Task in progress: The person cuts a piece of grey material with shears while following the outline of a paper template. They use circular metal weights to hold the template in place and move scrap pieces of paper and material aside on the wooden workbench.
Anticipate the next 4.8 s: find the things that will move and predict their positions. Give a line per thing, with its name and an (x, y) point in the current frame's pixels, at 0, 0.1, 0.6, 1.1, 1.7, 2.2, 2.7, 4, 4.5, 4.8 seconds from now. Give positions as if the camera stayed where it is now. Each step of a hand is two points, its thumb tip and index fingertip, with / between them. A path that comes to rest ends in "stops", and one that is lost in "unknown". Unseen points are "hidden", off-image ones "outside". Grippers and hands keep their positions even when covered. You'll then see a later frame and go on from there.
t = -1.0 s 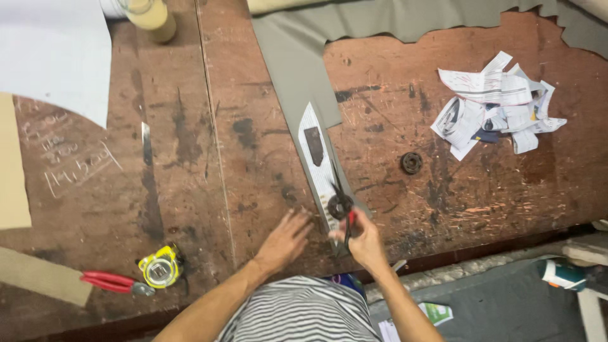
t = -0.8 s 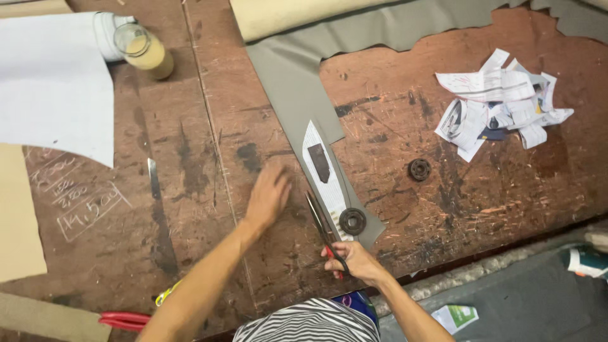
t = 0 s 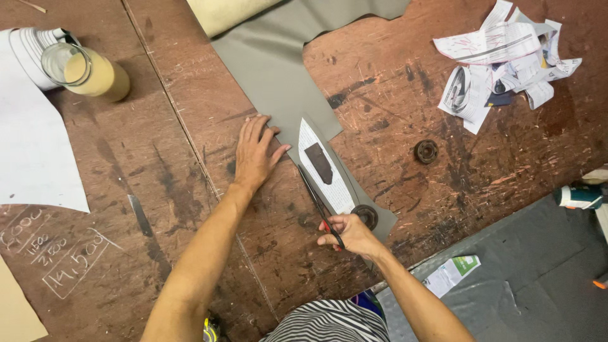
red-handled shears: (324, 215) (324, 214) (323, 213) (321, 212) (312, 211) (304, 206) (300, 197) (291, 173) (292, 164) (295, 156)
left hand: (289, 148)/(277, 131) (289, 148)/(277, 131) (289, 147)/(277, 131) (290, 148)/(278, 131) (289, 146)/(279, 131) (289, 145)/(279, 136) (288, 143)/(281, 135) (272, 142)/(285, 136) (269, 143)/(284, 134) (274, 147)/(284, 133)
right hand: (319, 241)/(322, 231) (319, 241)/(321, 230) (315, 239)/(320, 229) (312, 238)/(318, 229) (300, 235)/(308, 227) (288, 228)/(298, 222) (282, 218)/(292, 213) (270, 187)/(279, 186) (269, 176)/(279, 178) (271, 169)/(280, 171)

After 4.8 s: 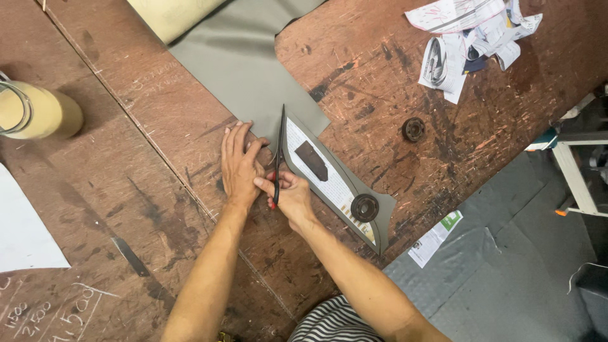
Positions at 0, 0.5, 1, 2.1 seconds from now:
red-handled shears: (278, 163) (319, 175) (359, 180) (430, 132)
left hand: (255, 159)/(263, 143) (246, 148)/(259, 137) (337, 184)/(329, 164) (257, 164)/(219, 162)
right hand: (258, 182)/(266, 181) (309, 200)/(321, 187) (353, 199)/(377, 175) (416, 158)/(434, 132)

